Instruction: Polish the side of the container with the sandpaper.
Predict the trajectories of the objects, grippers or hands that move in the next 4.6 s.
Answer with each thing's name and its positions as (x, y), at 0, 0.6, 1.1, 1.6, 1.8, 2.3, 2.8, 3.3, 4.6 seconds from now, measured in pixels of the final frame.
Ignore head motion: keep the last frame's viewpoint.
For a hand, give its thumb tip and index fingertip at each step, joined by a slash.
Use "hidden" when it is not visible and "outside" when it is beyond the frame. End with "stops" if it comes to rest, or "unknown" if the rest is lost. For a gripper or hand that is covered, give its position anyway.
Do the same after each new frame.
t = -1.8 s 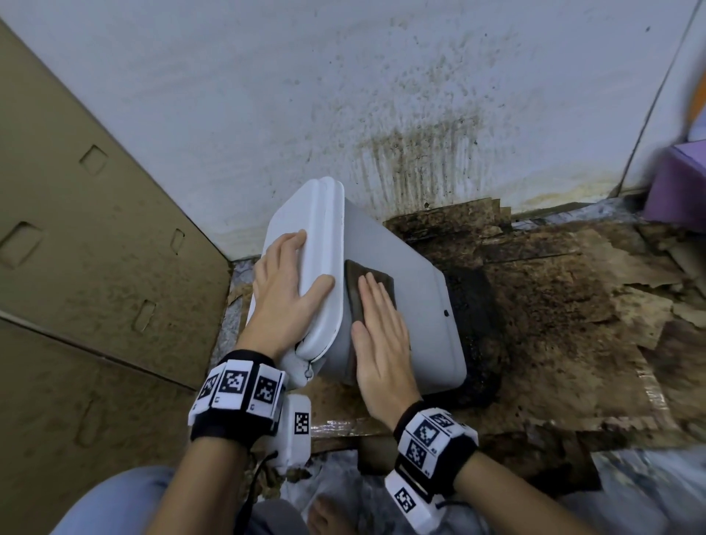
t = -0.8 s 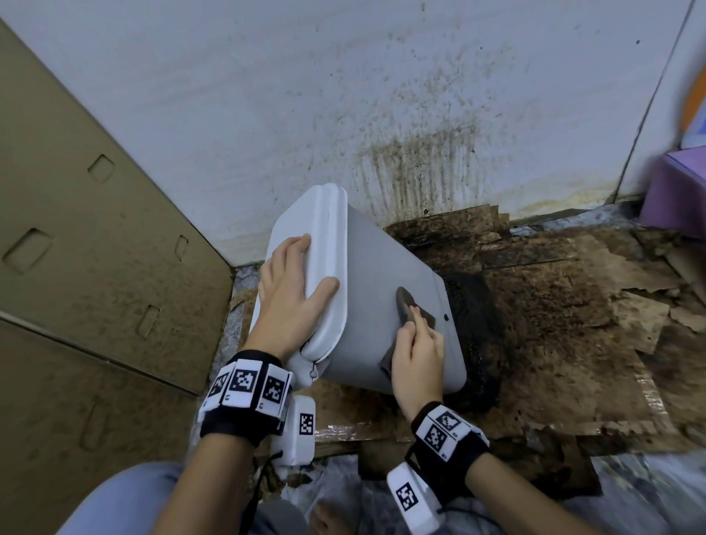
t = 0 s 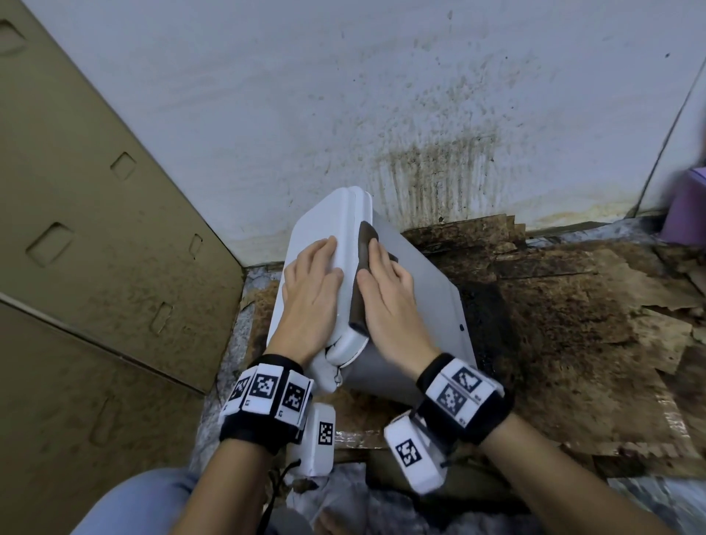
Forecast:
white lidded pedal bin: (370, 300) (373, 301) (376, 295) (391, 296) (407, 294) (436, 294) stops
dark brown sandpaper sheet: (365, 274) (375, 237) (377, 294) (424, 268) (456, 262) (507, 260) (507, 265) (493, 282) (537, 195)
left hand: (333, 267)/(336, 239) (338, 266)/(340, 238) (345, 269)/(346, 238) (401, 250)/(393, 217) (412, 233)/(411, 204) (375, 265)/(360, 259) (425, 267)/(395, 288) (402, 261)/(388, 266) (391, 288)/(339, 252)
right hand: (364, 269)/(373, 240) (366, 231)/(370, 217) (374, 294)/(381, 255) (422, 260)/(430, 227) (453, 251)/(459, 223) (477, 249)/(495, 219) (461, 265)/(489, 235) (443, 281)/(508, 253) (496, 193)/(525, 174)

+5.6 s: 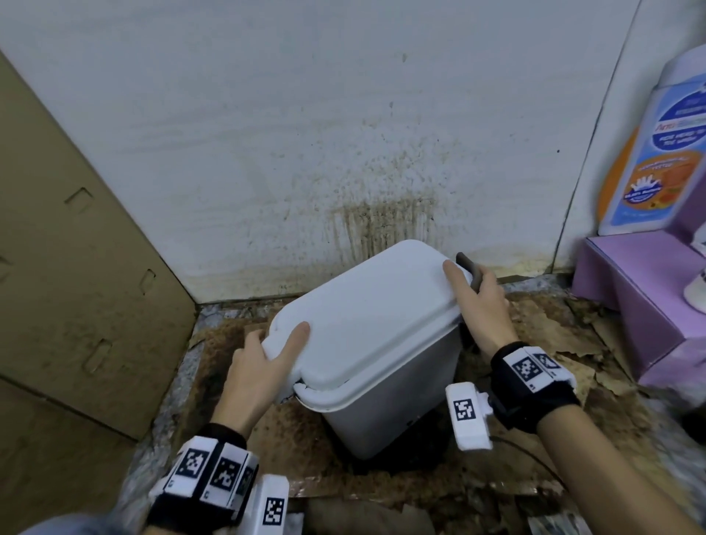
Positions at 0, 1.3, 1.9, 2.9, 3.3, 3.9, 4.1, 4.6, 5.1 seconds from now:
white lidded pedal bin: (375, 346) (383, 342) (349, 334) (315, 332) (314, 330) (316, 327) (316, 326) (304, 330) (301, 333)
dark brown sandpaper sheet: (469, 271) (485, 302) (448, 284) (351, 283) (343, 292) (394, 336) (393, 336) (328, 305) (382, 334)
left hand: (304, 322)/(271, 329) (289, 291)/(266, 278) (384, 283)/(373, 253) (324, 273)/(328, 245) (317, 276)/(323, 249) (309, 275)/(318, 248) (306, 275)/(318, 248) (290, 280)/(306, 256) (288, 278)/(306, 257)
right hand: (448, 260)/(461, 255) (493, 299)/(490, 287) (457, 290)/(447, 275) (363, 275)/(361, 250) (353, 292)/(354, 258) (405, 334)/(402, 308) (405, 333)/(402, 308) (334, 280)/(328, 244) (388, 319)/(383, 295)

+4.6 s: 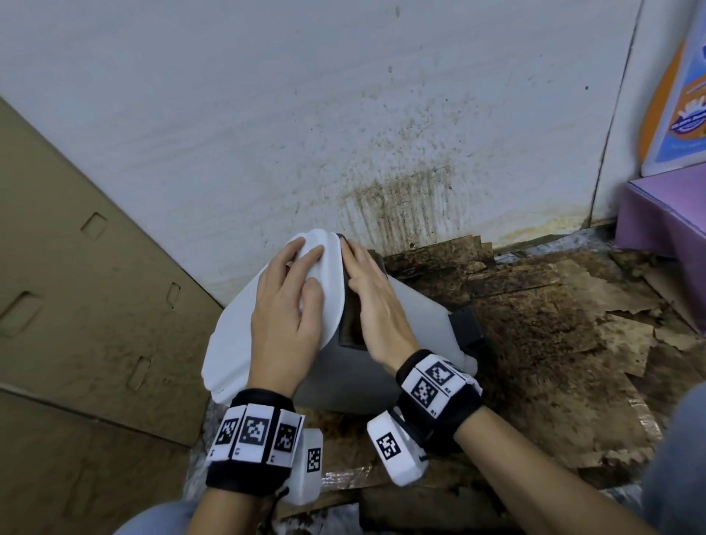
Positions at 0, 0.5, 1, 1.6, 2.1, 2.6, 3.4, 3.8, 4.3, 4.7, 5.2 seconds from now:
dark brown sandpaper sheet: (353, 298) (414, 320) (412, 316) (356, 297) (413, 327) (387, 306) (410, 325) (422, 330) (405, 320) (344, 295) (396, 304)
right hand: (356, 272)/(344, 233) (418, 303)/(409, 279) (419, 301)/(409, 276) (369, 287)/(357, 252) (430, 323)/(423, 295) (394, 309)/(392, 277) (422, 321)/(418, 292) (431, 323)/(428, 298) (409, 314)/(409, 286) (354, 271)/(345, 243) (394, 284)/(390, 274)

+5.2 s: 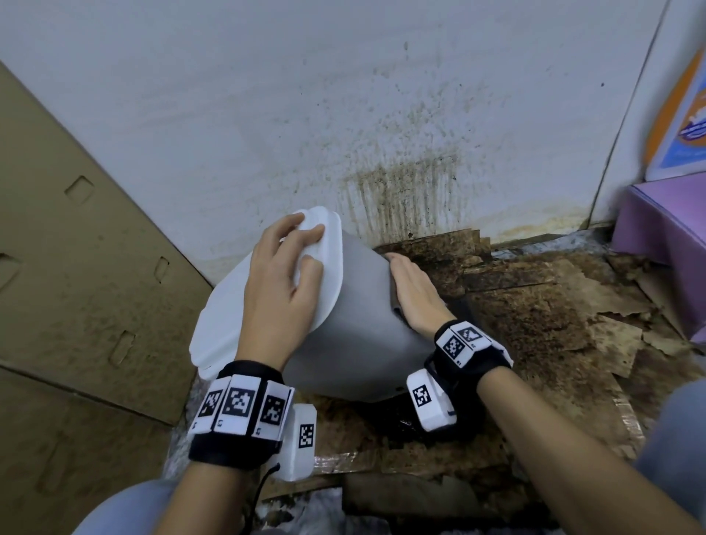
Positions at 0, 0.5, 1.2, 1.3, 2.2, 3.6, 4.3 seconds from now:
white lidded pedal bin: (322, 311) (322, 310) (322, 310) (325, 310) (363, 310) (417, 321) (411, 321)
dark brown sandpaper sheet: (395, 291) (407, 298) (372, 275) (384, 276) (451, 253) (520, 322) (516, 249)
left hand: (305, 258)/(323, 236) (305, 259)/(323, 238) (302, 257)/(321, 235) (308, 256)/(326, 235) (353, 250)/(368, 222) (335, 261)/(298, 247) (398, 302)/(316, 295)
right hand: (395, 271)/(390, 261) (414, 275)/(402, 269) (384, 260)/(376, 237) (400, 253)/(391, 231) (420, 243)/(452, 208) (505, 296)/(545, 278) (489, 251)/(491, 233)

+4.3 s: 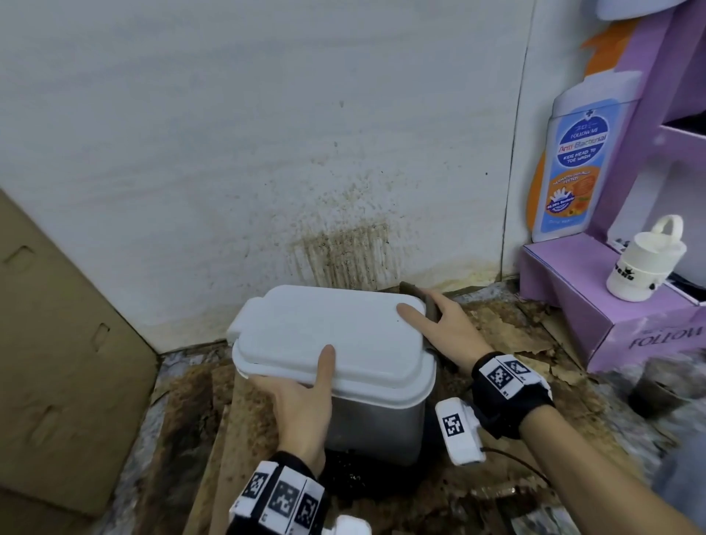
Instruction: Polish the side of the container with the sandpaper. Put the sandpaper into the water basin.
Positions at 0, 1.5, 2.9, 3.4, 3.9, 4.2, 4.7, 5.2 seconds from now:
dark brown sandpaper sheet: (421, 300) (358, 307) (345, 331) (338, 357) (361, 365) (369, 365) (456, 321) outside
left hand: (329, 350)/(257, 350) (339, 406)/(291, 324) (339, 433)/(278, 333) (339, 429)/(287, 329) (326, 346)/(310, 336) (327, 346)/(314, 351) (395, 297)/(391, 304) (645, 239)/(628, 259)
right hand: (400, 302)/(403, 288) (339, 279)/(335, 279) (330, 346)/(313, 314) (352, 397)/(316, 363) (398, 364)/(397, 370) (403, 362)/(413, 371) (499, 302)/(525, 326) outside

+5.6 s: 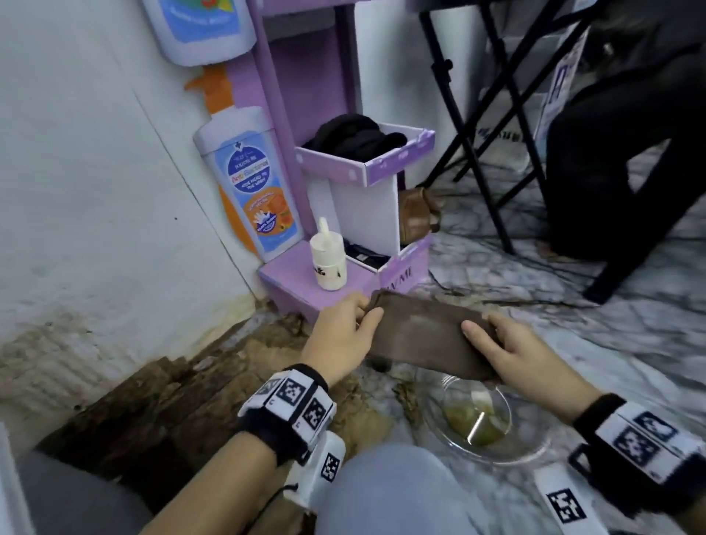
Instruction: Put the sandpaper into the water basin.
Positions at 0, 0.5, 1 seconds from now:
dark brown sandpaper sheet: (430, 334) (477, 443) (470, 447)
left hand: (381, 307)/(373, 315) (443, 410)/(434, 415) (437, 418)/(423, 414)
right hand: (464, 324)/(474, 342) (508, 443)/(517, 458) (504, 448)/(528, 456)

